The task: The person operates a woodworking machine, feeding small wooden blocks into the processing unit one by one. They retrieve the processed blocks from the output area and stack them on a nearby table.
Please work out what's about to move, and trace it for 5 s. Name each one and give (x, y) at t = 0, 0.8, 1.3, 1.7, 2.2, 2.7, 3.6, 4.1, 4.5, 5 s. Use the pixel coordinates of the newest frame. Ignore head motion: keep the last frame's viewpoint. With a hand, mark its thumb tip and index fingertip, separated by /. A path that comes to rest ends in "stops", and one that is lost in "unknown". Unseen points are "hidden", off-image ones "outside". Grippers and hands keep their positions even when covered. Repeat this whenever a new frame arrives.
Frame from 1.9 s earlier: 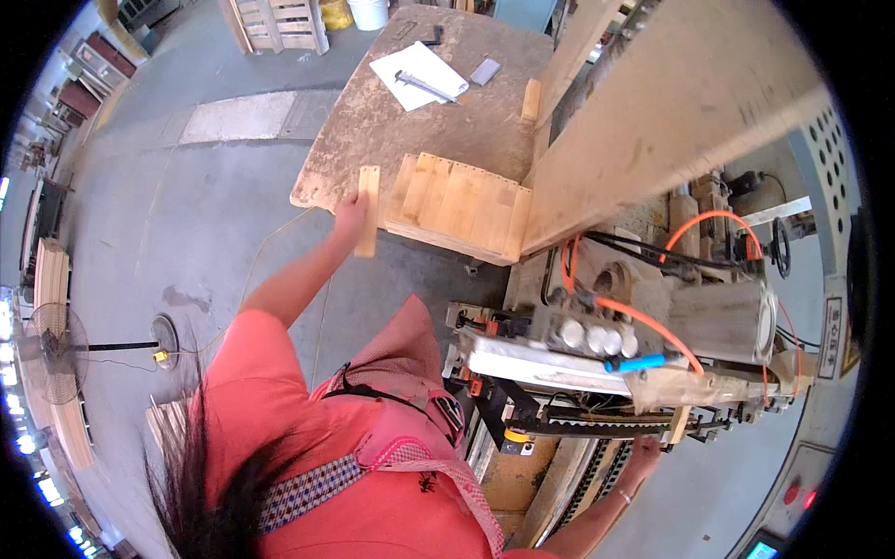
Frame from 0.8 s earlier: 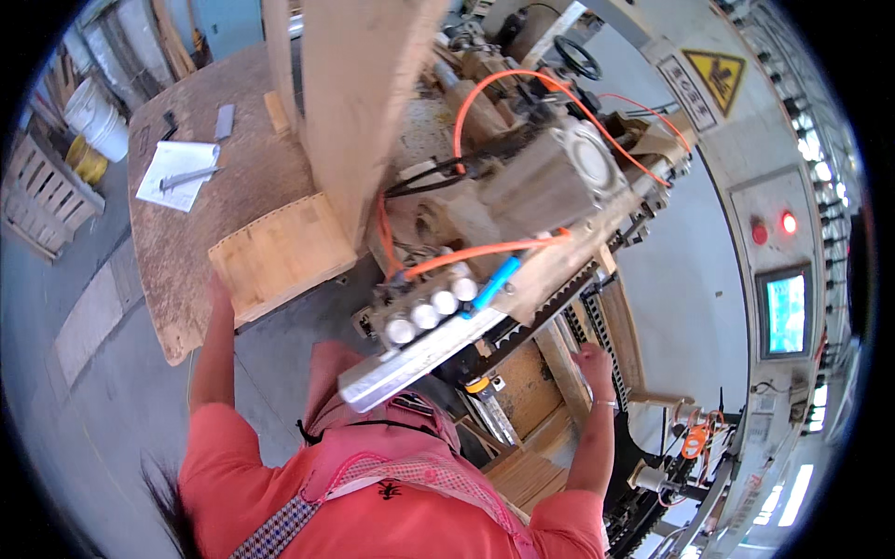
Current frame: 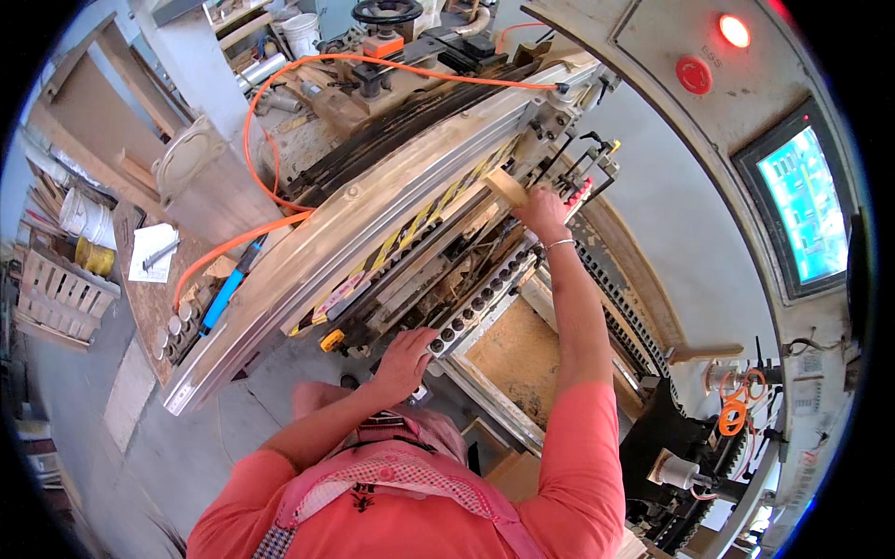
small wooden block: hidden hidden hidden hidden hidden hidden outside outside outside (553, 429)
left hand: (426, 356)/(434, 336) (419, 357)/(430, 334) (419, 356)/(429, 334) (418, 356)/(428, 334) (418, 356)/(428, 334) (406, 365)/(423, 343) (402, 346)/(425, 341) (400, 341)/(420, 336) (401, 346)/(420, 344) (407, 358)/(425, 353)
right hand: (515, 212)/(531, 198) (517, 209)/(531, 201) (515, 206)/(527, 197) (516, 203)/(527, 199) (519, 200)/(526, 197) (521, 220)/(535, 208) outside outside outside (541, 458)/(566, 449)

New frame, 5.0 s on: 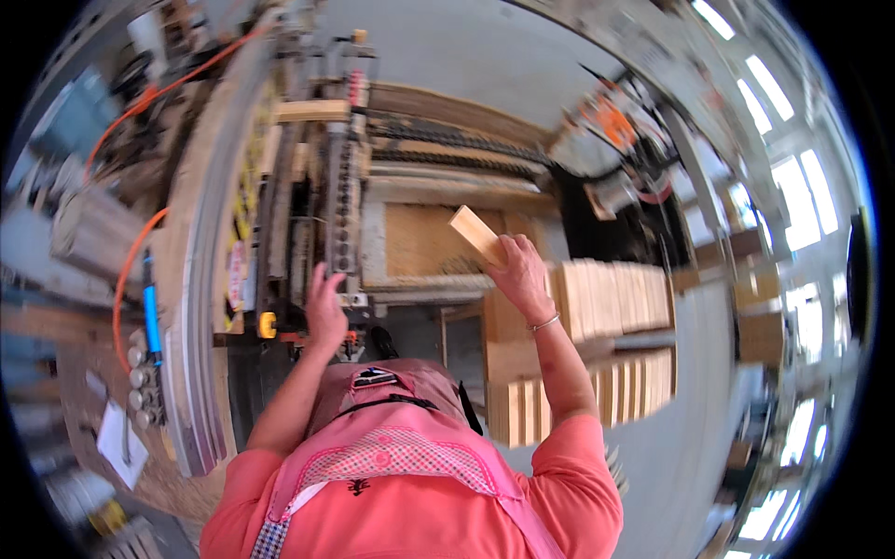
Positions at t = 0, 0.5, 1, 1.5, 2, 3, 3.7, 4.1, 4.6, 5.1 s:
small wooden block: (312, 110) (312, 110) (303, 119) (327, 225) (325, 263) (324, 266) (324, 265) (327, 263) (324, 264) (312, 319)
small wooden block: (481, 238) (309, 113) (309, 111) (328, 193) (301, 116) (298, 112) stops
left hand: (332, 292)/(339, 275) (335, 297)/(323, 273) (335, 276)/(313, 258) (343, 226)/(330, 216) (338, 260)/(324, 252) (335, 266)/(321, 257) (336, 263)/(323, 254) (340, 260)/(326, 251) (339, 261)/(327, 253) (329, 312)/(310, 307)
right hand: (495, 264)/(503, 239) (337, 120)/(338, 111) (328, 122)/(332, 110) (360, 201)/(349, 185) (320, 128)/(326, 118) (310, 131)/(319, 116) (310, 130)/(319, 116) (312, 130)/(324, 114) stops

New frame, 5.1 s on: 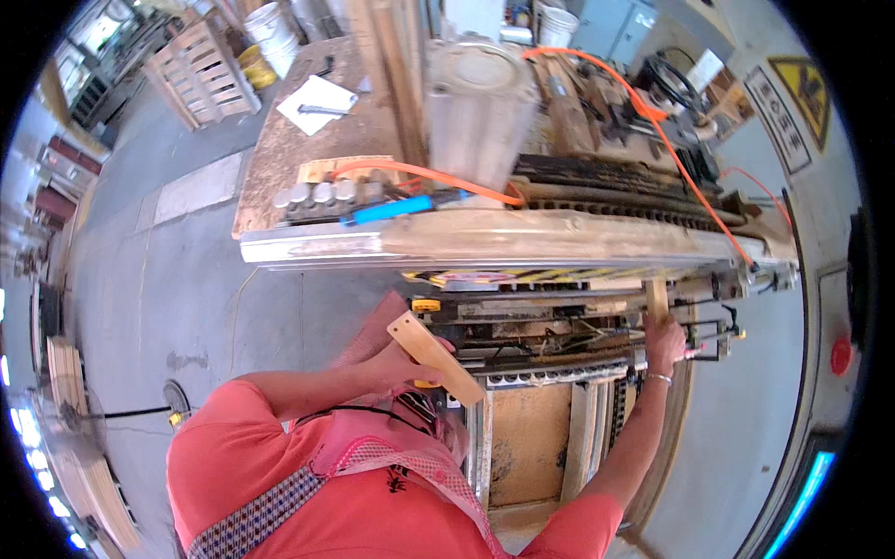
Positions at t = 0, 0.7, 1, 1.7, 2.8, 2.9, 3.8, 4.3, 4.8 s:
small wooden block: (435, 359) (297, 203) (321, 206) (313, 187) hidden hidden hidden hidden hidden
small wooden block: (657, 303) (649, 325) (649, 325) (649, 325) (660, 308) (659, 307) (648, 299) stops
left hand: (442, 377)/(449, 352) (293, 199)/(298, 201) (312, 197)/(314, 197) (310, 196)/(306, 189) (476, 370)/(494, 360) (475, 370)/(493, 360) unknown
right hand: (646, 315)/(664, 322) (630, 374)/(647, 371) (583, 452)/(595, 453) (477, 502)/(490, 506) (648, 326)/(667, 323) (645, 326)/(663, 323) (637, 321)/(648, 322) (634, 319)/(649, 321) (633, 314)/(646, 318)

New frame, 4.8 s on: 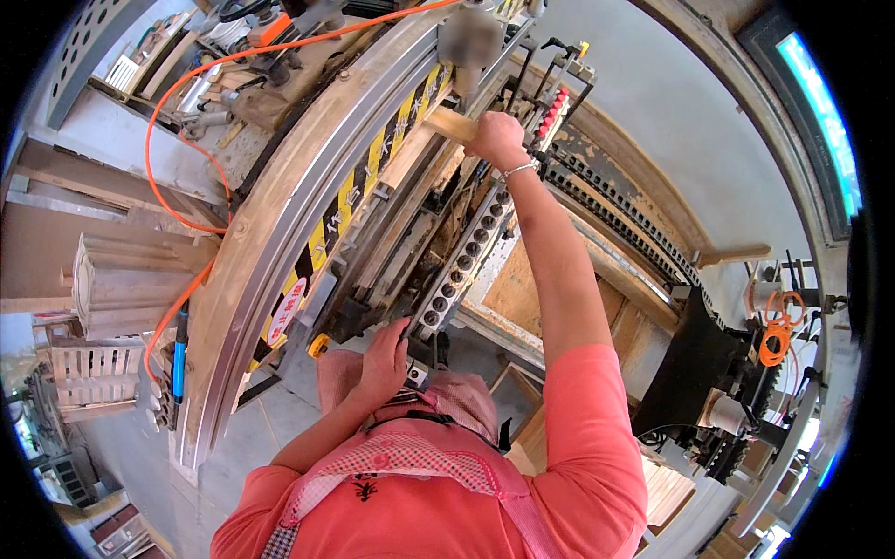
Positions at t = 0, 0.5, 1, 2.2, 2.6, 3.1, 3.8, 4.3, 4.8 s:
small wooden block: (454, 127) (455, 126) (455, 126) (449, 123) (479, 133) stops
small wooden block: hidden hidden hidden hidden hidden (566, 539) (571, 534) (598, 509) (527, 201)
left hand: (403, 342)/(406, 321) (403, 343)/(404, 321) (404, 343)/(405, 321) (392, 335)/(394, 314) (401, 315)/(404, 293) (404, 295)/(407, 274) (401, 288)/(403, 268) (413, 309)/(415, 287) (412, 329)/(412, 307)
right hand: (469, 149)/(484, 137) (477, 145)/(485, 135) (476, 144)/(484, 136) (468, 135)/(473, 128) (512, 336)/(533, 323) (559, 541)/(569, 543) (555, 544)/(565, 547) (577, 518)/(599, 521) (544, 239)/(557, 219)

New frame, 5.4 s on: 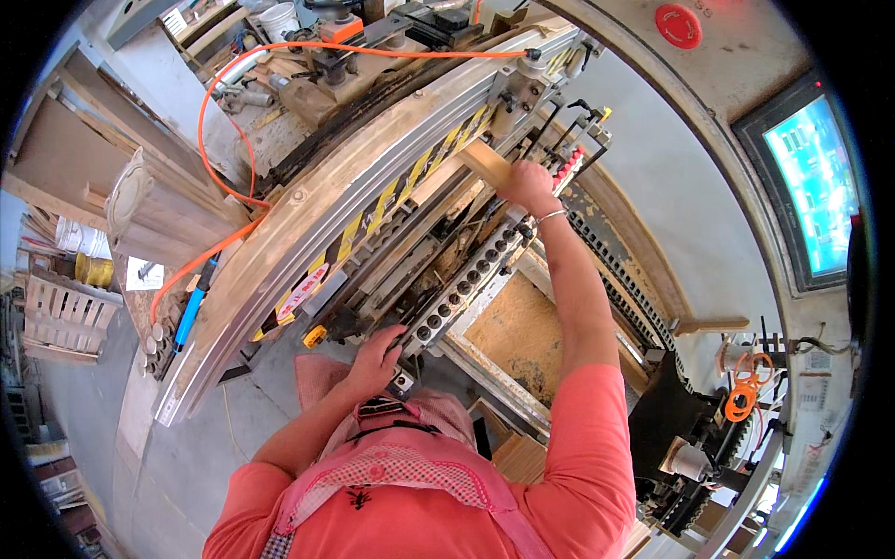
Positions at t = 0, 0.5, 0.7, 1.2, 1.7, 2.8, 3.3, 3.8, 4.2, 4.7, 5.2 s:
small wooden block: (484, 168) (492, 221) (434, 308) (409, 331) (412, 340) stops
small wooden block: (492, 165) (506, 217) (458, 299) (515, 191) (489, 165) stops
left hand: (399, 349)/(402, 328) (428, 333)/(424, 300) (454, 326)/(455, 294) (425, 348)/(421, 321) (426, 361)/(421, 327) (424, 361)/(420, 333) (422, 365)/(420, 333) (423, 364)/(420, 332) (422, 365)/(423, 324) (423, 365)/(422, 313) (424, 366)/(421, 311)
right hand: (504, 192)/(517, 181) (526, 255)/(536, 239) (480, 332)/(492, 309) (524, 231)/(541, 213) (508, 194)/(516, 181) (494, 185)/(514, 181) (486, 182)/(508, 178) (486, 180)/(507, 175) (494, 187)/(508, 177) stops

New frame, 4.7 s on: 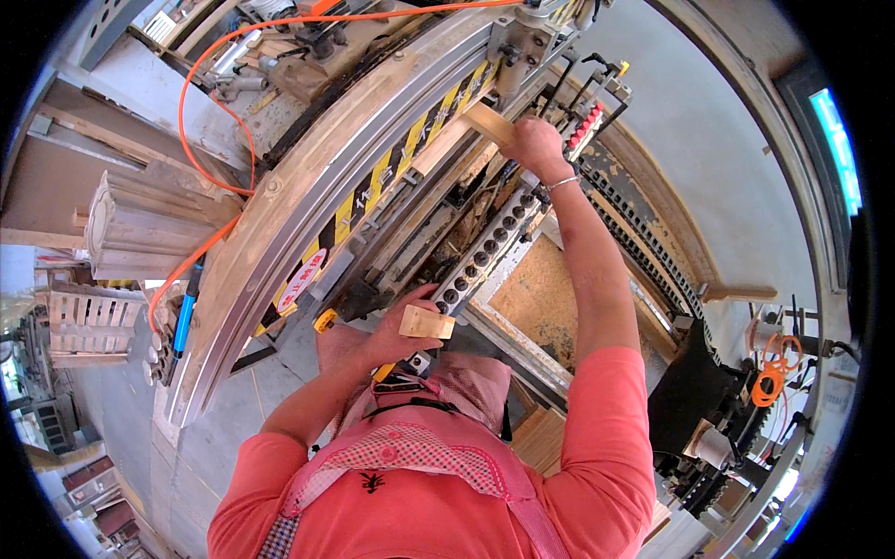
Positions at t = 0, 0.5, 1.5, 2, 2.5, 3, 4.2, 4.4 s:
small wooden block: (427, 324) (426, 324) (426, 326) (428, 326) (433, 328) (436, 322) (238, 365) (242, 333)
small wooden block: (494, 126) (492, 127) (492, 126) (492, 126) (493, 126) (496, 127) (530, 151) (530, 151)
left hand: (439, 344)/(435, 290) (439, 345)/(433, 288) (437, 345)/(437, 310) (439, 347)/(438, 297) (443, 351)/(444, 320) (448, 349)/(447, 316) (235, 365)/(231, 360) (238, 337)/(235, 329)
right hand: (507, 150)/(521, 139) (506, 151)/(521, 139) (503, 148)/(521, 140) (502, 150)/(520, 140) (504, 148)/(522, 140) (507, 146)/(524, 137) (555, 201)/(569, 189) (575, 284)/(587, 269)

